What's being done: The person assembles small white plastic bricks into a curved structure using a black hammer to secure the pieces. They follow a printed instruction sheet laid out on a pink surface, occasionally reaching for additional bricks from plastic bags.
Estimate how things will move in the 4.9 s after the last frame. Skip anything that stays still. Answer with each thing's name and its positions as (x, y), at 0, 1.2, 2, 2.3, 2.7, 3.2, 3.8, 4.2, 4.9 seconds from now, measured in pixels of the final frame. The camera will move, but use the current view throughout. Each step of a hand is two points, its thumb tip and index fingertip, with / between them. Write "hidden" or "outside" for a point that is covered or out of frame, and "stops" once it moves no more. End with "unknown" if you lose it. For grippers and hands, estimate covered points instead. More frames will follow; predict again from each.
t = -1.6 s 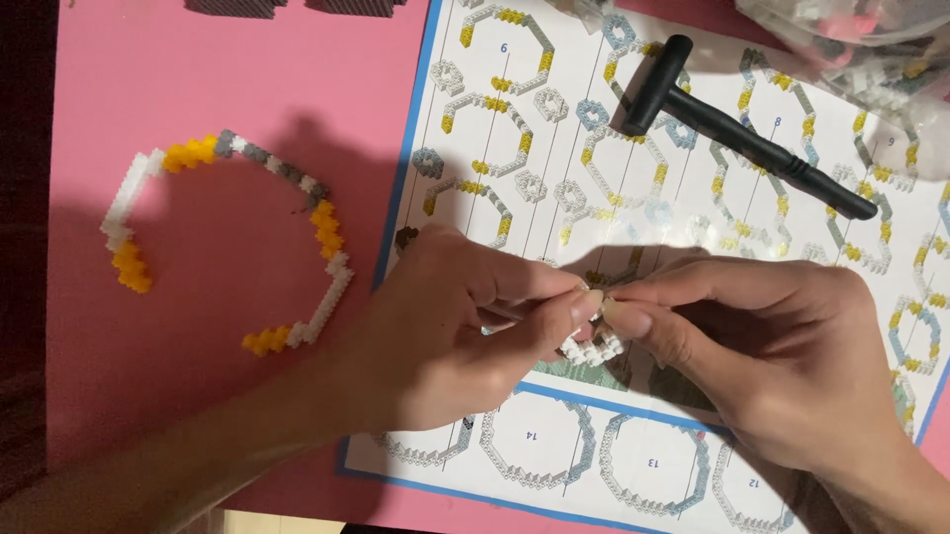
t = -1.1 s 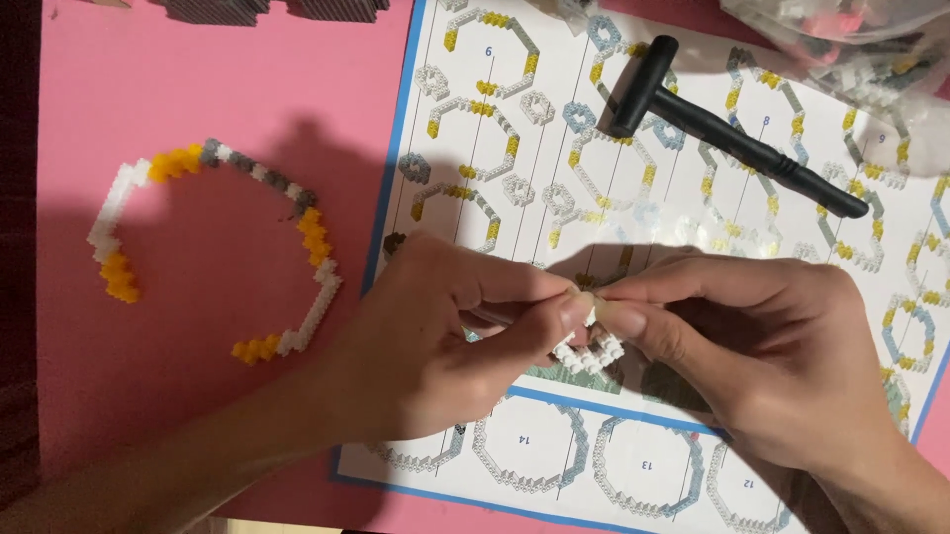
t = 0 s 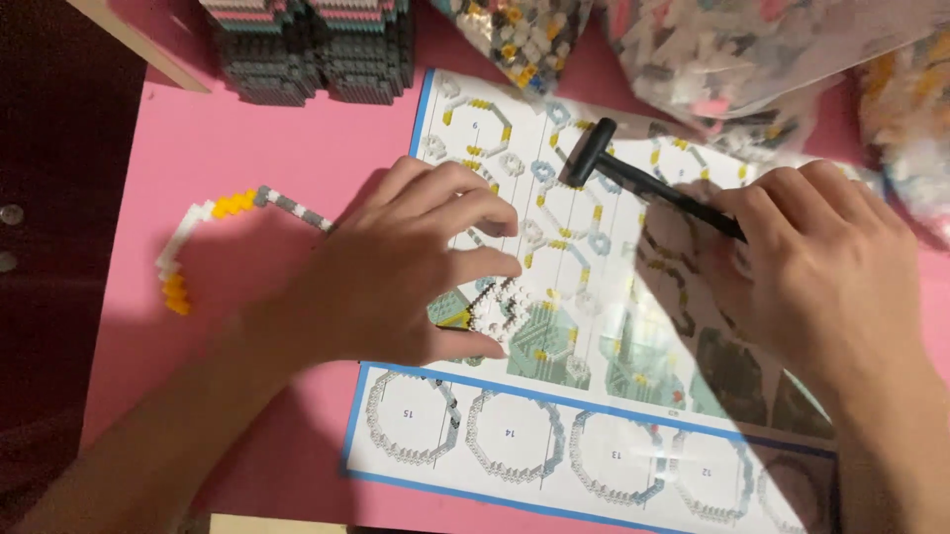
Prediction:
small white brick ring: (499, 307) (502, 310) (503, 306) (506, 303) (509, 309) (504, 313) (506, 321) stops
black hammer: (668, 194) (611, 277) (632, 273) (643, 286) (639, 296) (619, 313) (595, 313) (610, 303) (632, 279)
left hand: (493, 358)/(501, 278) (514, 359)/(495, 275) (515, 362)/(499, 273) (511, 363)/(505, 269) (498, 344)/(508, 280) (491, 331)/(493, 286) (505, 365)/(484, 307) stops
right hand: (706, 226)/(719, 205) (673, 216)/(731, 303) (687, 218)/(739, 309) (687, 229)/(745, 311) (679, 235)/(741, 316) (647, 253)/(714, 325) (640, 248)/(697, 326) (645, 237)/(704, 320) (686, 227)/(738, 306)

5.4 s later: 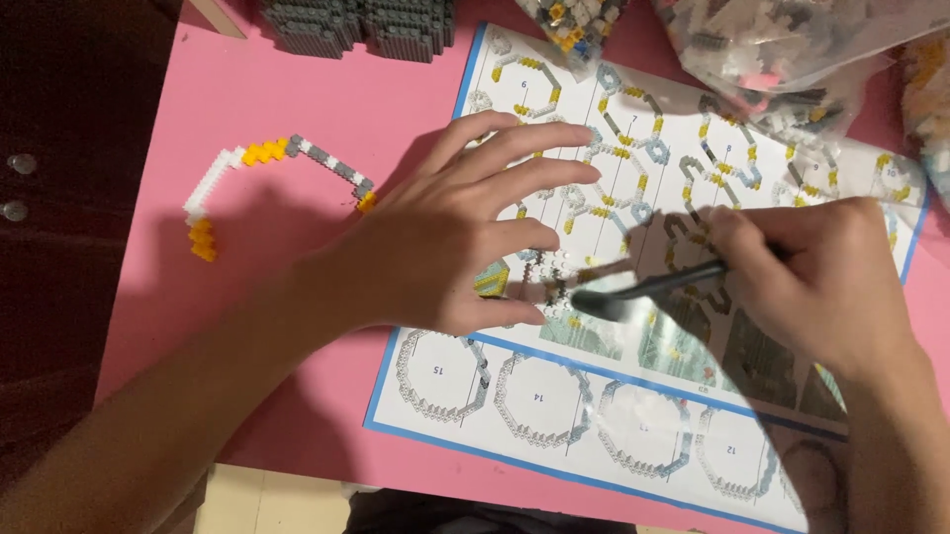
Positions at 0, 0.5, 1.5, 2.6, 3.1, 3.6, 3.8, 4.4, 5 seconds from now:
small white brick ring: (548, 280) (549, 282) (548, 282) (548, 285) (549, 289) (550, 290) (547, 290) (540, 291) (477, 47)
black hammer: (678, 279) (633, 276) (671, 288) (654, 279) (663, 280) (674, 274) (669, 262) (721, 284) (737, 197)
left hand: (543, 319)/(535, 259) (541, 326)/(536, 258) (541, 319)/(533, 261) (539, 324)/(530, 267) (540, 327)/(532, 268) (545, 325)/(538, 268) (540, 330)/(538, 268) (548, 327)/(541, 272) (492, 117)/outside
right hand: (722, 215)/(782, 292) (689, 214)/(748, 293) (706, 221)/(778, 285) (709, 222)/(771, 294) (709, 216)/(776, 292) (722, 209)/(793, 280) (723, 196)/(782, 276) (750, 199)/(776, 273) (777, 182)/(800, 179)

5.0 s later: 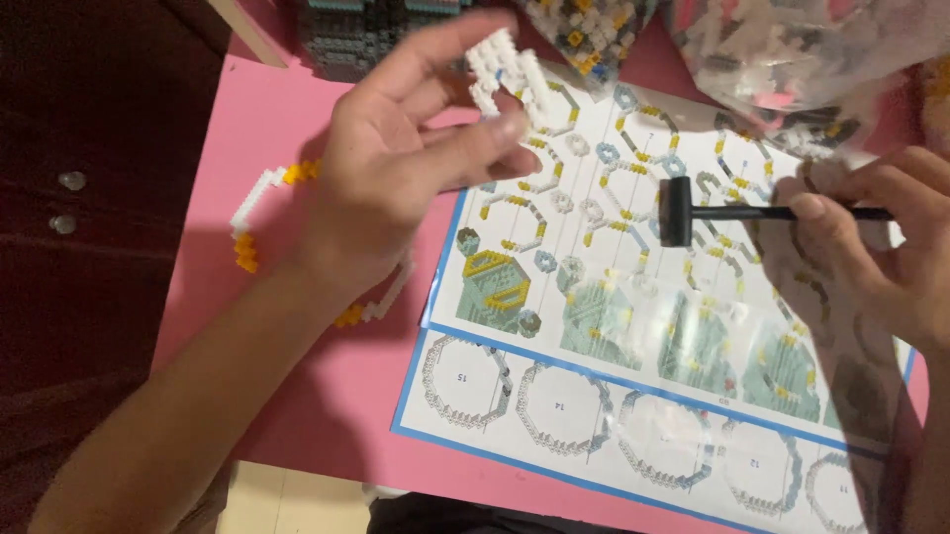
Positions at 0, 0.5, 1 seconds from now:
small white brick ring: (509, 79) (563, 213) (622, 285)
left hand: (523, 142)/(500, 32) (555, 176)/(556, 187) (606, 265)/(585, 263)
right hand: (797, 198)/(821, 194) (677, 279)/(722, 248) (606, 319)/(659, 278)

